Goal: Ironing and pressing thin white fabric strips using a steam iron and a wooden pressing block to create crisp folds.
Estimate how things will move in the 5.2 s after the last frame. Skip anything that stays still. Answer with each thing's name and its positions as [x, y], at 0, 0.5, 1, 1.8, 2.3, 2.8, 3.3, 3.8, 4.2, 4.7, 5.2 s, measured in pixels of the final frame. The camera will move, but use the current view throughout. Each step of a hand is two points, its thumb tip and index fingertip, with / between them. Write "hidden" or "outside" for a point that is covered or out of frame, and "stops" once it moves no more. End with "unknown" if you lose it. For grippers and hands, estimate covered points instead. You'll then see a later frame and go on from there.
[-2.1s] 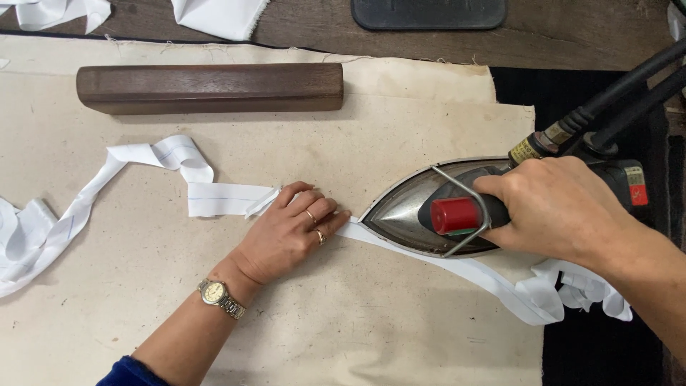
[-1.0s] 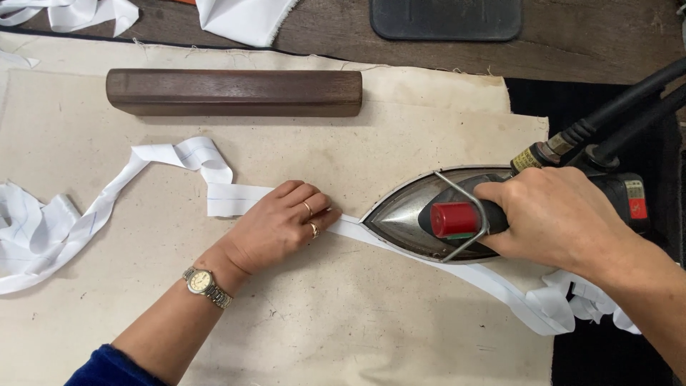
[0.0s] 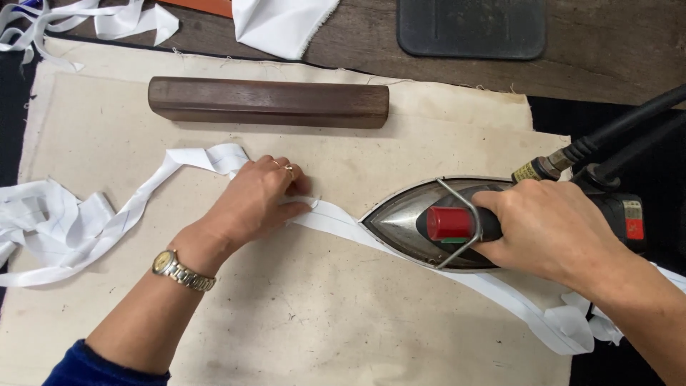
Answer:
steam iron with red knob: [485, 223] [484, 222] [484, 222] [465, 215] [463, 216] [463, 215] [463, 215] [458, 214] [441, 208] [428, 205] [421, 202]
long white fabric strip: [324, 218] [333, 220] [344, 226] [329, 221] [320, 218] [315, 216] [319, 217] [316, 217] [314, 217] [307, 216] [292, 209]
left hand: [303, 209]/[300, 194] [325, 209]/[335, 199] [337, 214]/[322, 216] [311, 204]/[337, 194] [310, 210]/[314, 196] [307, 199]/[306, 202] [298, 206]/[306, 201] [297, 207]/[306, 200] [296, 208]/[307, 201] [292, 209]/[301, 204] [273, 197]/[289, 191]
right hand: [470, 234]/[502, 235] [471, 232]/[501, 235] [473, 233]/[506, 238] [446, 226]/[483, 232] [452, 226]/[482, 230] [447, 226]/[483, 229] [451, 227]/[479, 228] [446, 225]/[476, 230] [428, 220]/[456, 222] [414, 215]/[441, 218] [407, 213]/[433, 217]

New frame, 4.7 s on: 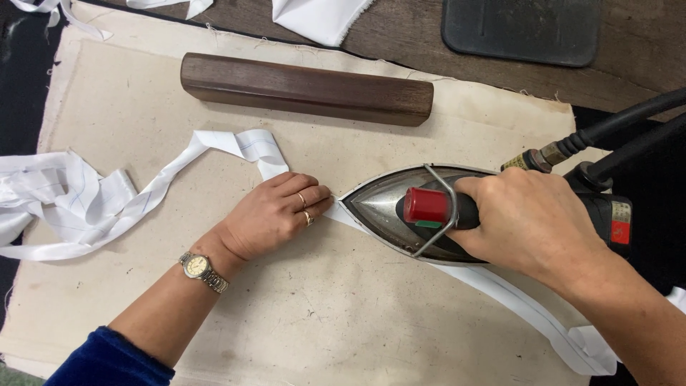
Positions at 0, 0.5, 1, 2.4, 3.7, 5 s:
steam iron with red knob: [466, 212] [459, 209] [458, 207] [451, 205] [439, 202] [428, 196]
long white fabric strip: [334, 212] [320, 204] [307, 195] [311, 198] [276, 187] [291, 192]
left hand: [320, 203]/[330, 199] [303, 189]/[318, 185] [295, 196]/[305, 174] [299, 191]/[307, 185] [261, 186]/[263, 154] [272, 181]/[287, 174]
right hand: [450, 222]/[479, 227] [443, 219]/[471, 226] [442, 219]/[468, 224] [437, 214]/[461, 221] [419, 210]/[447, 215] [411, 204]/[436, 203]

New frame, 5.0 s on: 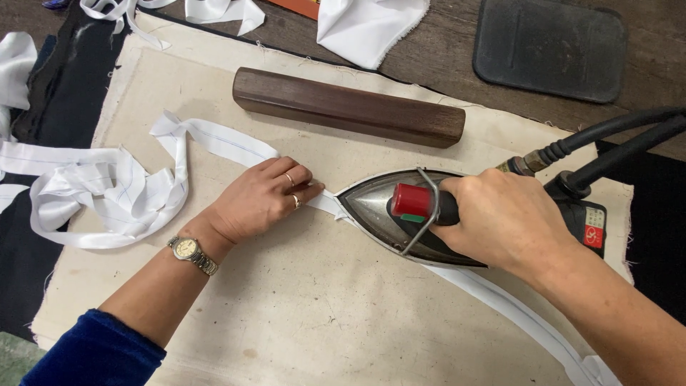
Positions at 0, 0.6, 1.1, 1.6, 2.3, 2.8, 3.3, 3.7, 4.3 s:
steam iron with red knob: [454, 216] [442, 210] [447, 211] [450, 213] [474, 221] [501, 233] [548, 250] [594, 265] [614, 243]
dark wooden pressing block: [348, 107] [348, 107] [274, 112] [231, 139] [249, 150] [272, 160] [316, 176] [348, 194] [422, 221]
long white fabric strip: [325, 202] [310, 196] stops
left hand: [306, 190]/[319, 184] [313, 130]/[334, 83] [274, 141]/[298, 94] [228, 166]/[259, 131] [247, 178]/[278, 141] [271, 186]/[301, 150] [313, 198]/[345, 167] [340, 211]/[375, 184] [408, 240]/[445, 213]
right hand: [438, 221]/[462, 222] [431, 215]/[452, 219] [440, 214]/[455, 219] [438, 222]/[453, 219] [472, 229]/[476, 231] [503, 246]/[511, 245] [556, 265]/[565, 272] [598, 279]/[621, 291] [605, 226]/[619, 241]

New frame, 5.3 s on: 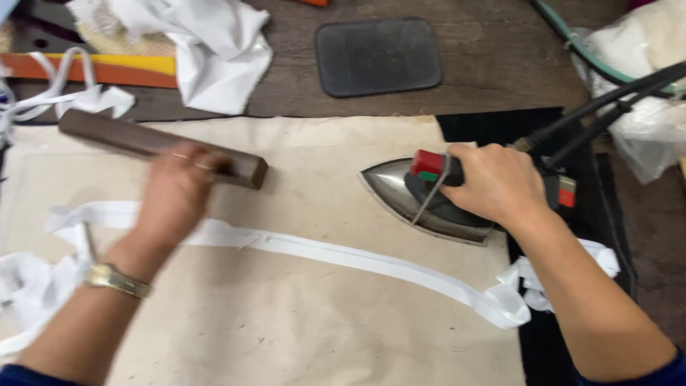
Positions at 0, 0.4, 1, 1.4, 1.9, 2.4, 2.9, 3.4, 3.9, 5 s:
long white fabric strip: [257, 240] [265, 238] [273, 240] [342, 276] [331, 267] [329, 283] [306, 277] [296, 262] [326, 269] [301, 259]
left hand: [212, 171]/[230, 163] [262, 223]/[257, 224] [267, 234]/[264, 233] [349, 269]/[343, 265] [242, 288]/[229, 289] [178, 255]/[181, 253] [166, 278]/[178, 271] [132, 252]/[137, 256] [253, 257]/[245, 252] [194, 229]/[191, 225]
right hand: [446, 183]/[447, 165] [442, 184]/[444, 154] [427, 196]/[413, 174] [339, 284]/[345, 279] [466, 267]/[460, 274] [459, 288]/[452, 280] [453, 289]/[451, 290] [451, 284]/[448, 288] [477, 291]/[480, 298] [476, 290]/[483, 300]

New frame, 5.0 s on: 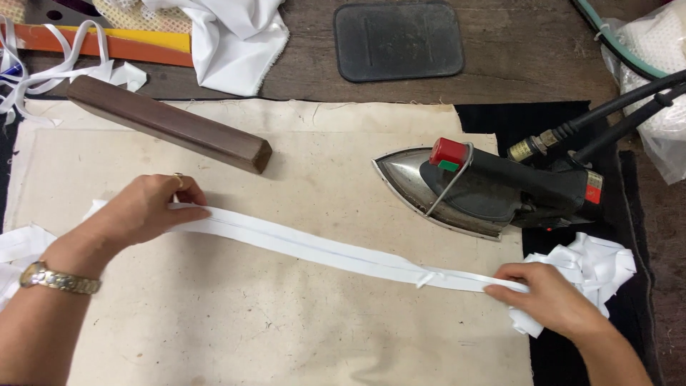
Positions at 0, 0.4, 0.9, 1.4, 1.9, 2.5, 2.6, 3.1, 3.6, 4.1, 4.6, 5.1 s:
steam iron with red knob: [480, 188] [480, 188] [480, 188] [480, 188] [480, 188] [480, 188] [480, 188] [480, 188] [480, 188] [480, 188] [488, 197] [517, 219]
left hand: [204, 214]/[200, 209] [215, 210]/[215, 193] [382, 259]/[387, 242] [388, 249]/[385, 251] [390, 257]/[396, 256] [389, 259]/[394, 255] [390, 261]/[394, 255] [390, 291]/[400, 254] [397, 291]/[411, 255] stops
right hand: [487, 287]/[494, 297] [513, 291]/[517, 274] [440, 268]/[433, 262] [440, 274]/[427, 263] [441, 274]/[427, 263] [443, 274]/[426, 261] [442, 274]/[425, 261] [445, 274]/[425, 260] [446, 275]/[426, 261] [517, 187]/[513, 149] [472, 194]/[494, 200] [527, 234]/[531, 232]

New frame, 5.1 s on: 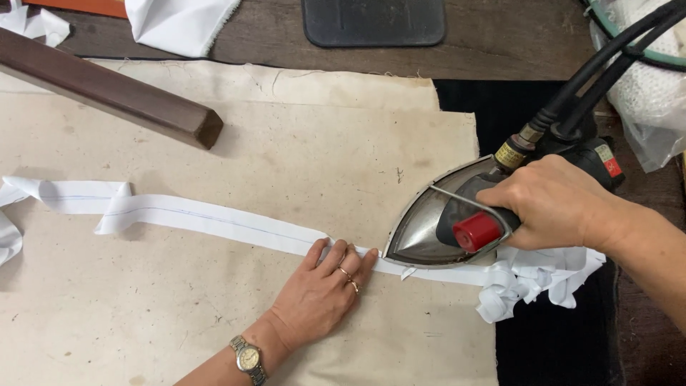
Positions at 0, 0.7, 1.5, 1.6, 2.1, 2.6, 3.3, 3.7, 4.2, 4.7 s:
steam iron with red knob: [493, 209] [483, 214] [470, 215] stops
long white fabric strip: [273, 234] [270, 233] [271, 232] [269, 231] [243, 229] [238, 227] [230, 224] [241, 225] stops
left hand: [361, 286]/[374, 249] [351, 281]/[363, 250] [346, 276]/[344, 264] [343, 274]/[338, 269] [323, 231]/[308, 242] [326, 235]/[308, 241] [306, 219]/[302, 238] [325, 242]/[338, 228] [326, 235]/[326, 241] [326, 241]/[328, 239]
right hand: [502, 226]/[506, 224] [496, 232]/[493, 228] [479, 231]/[487, 232] [476, 231]/[486, 230] [470, 234]/[486, 233] [476, 235]/[484, 231] [474, 237]/[484, 230] stops

